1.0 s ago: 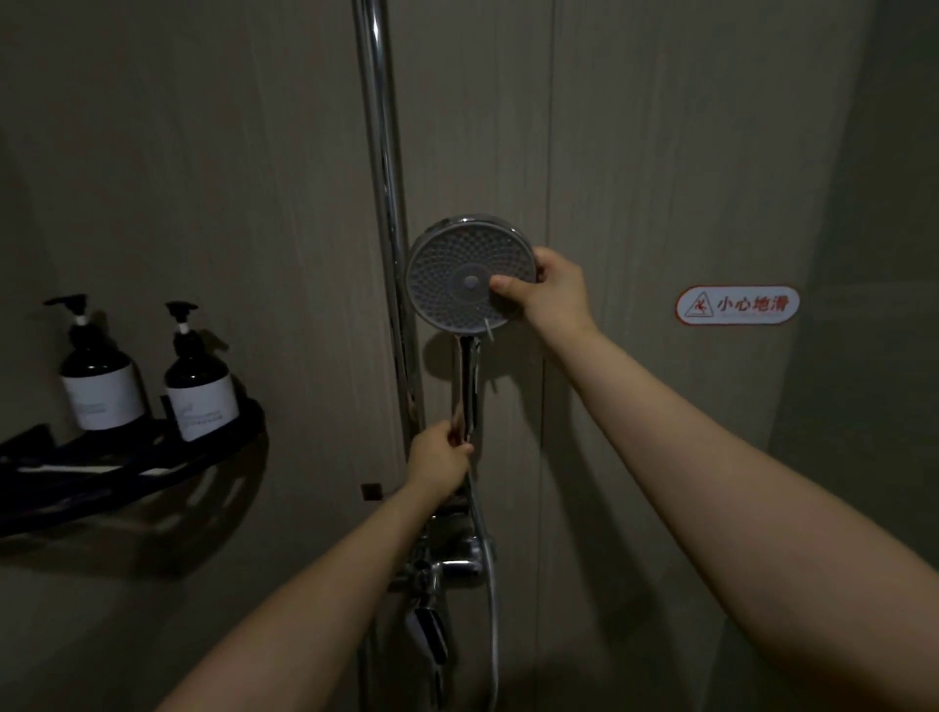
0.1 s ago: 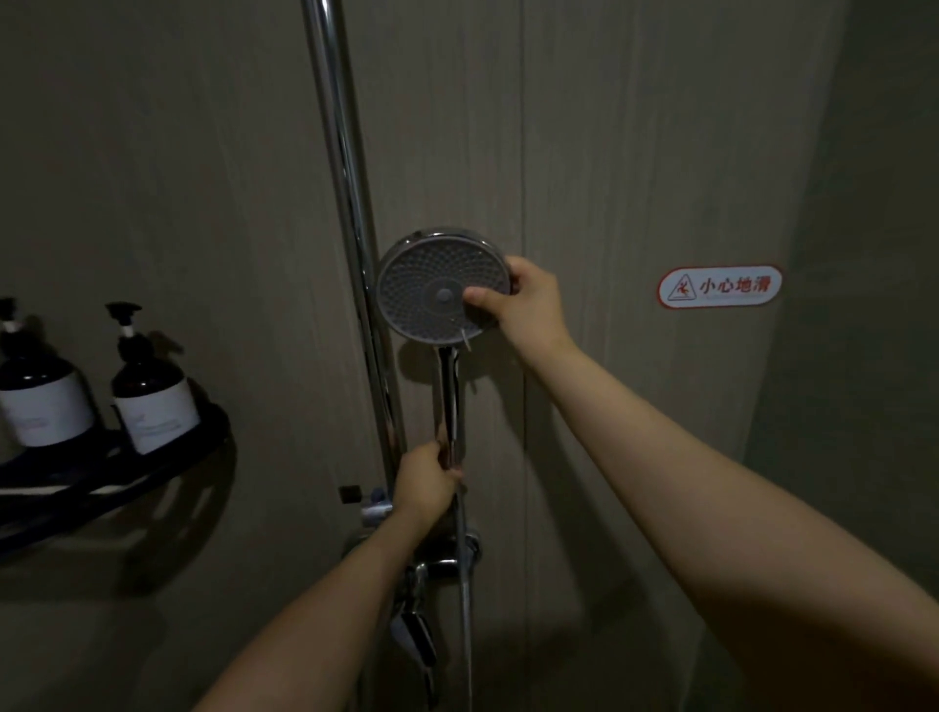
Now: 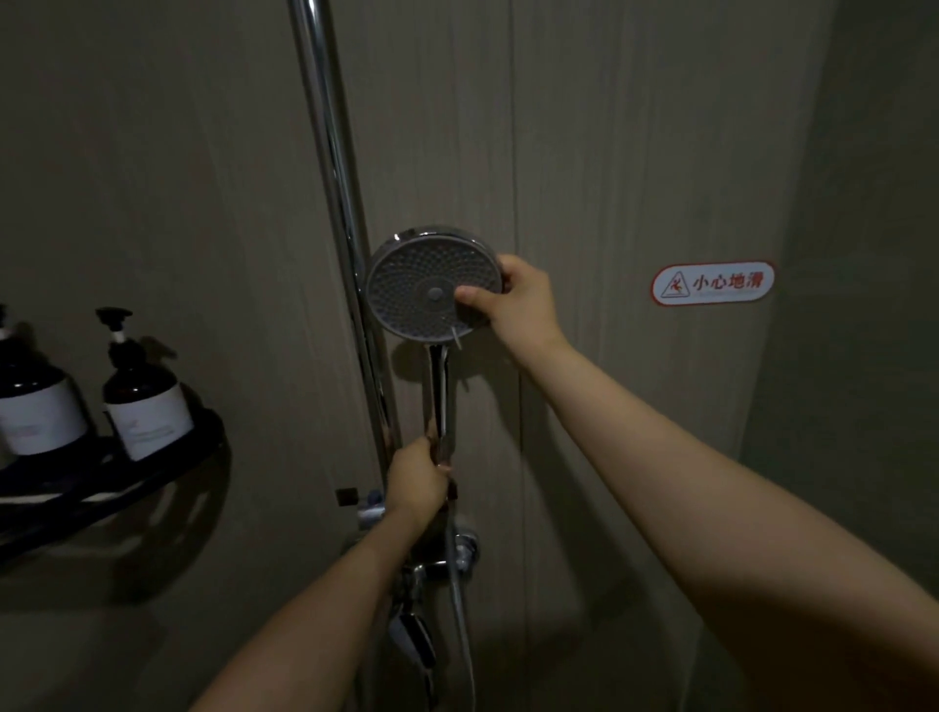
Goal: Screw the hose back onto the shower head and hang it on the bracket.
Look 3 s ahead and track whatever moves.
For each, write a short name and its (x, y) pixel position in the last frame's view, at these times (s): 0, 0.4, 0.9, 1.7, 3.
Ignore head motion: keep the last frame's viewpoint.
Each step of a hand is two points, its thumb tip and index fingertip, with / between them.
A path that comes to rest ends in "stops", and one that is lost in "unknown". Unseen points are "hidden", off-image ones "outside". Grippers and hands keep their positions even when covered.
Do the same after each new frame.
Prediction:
round chrome shower head with hose: (434, 304) (434, 331) (416, 347) (431, 350) (435, 373)
left hand: (440, 462)/(438, 443) (441, 473)/(426, 443) (430, 455)/(422, 435) (431, 462)/(429, 436) (437, 499)/(419, 502)
right hand: (460, 293)/(470, 278) (458, 319)/(467, 304) (437, 330)/(441, 309) (454, 336)/(453, 314) (455, 359)/(459, 330)

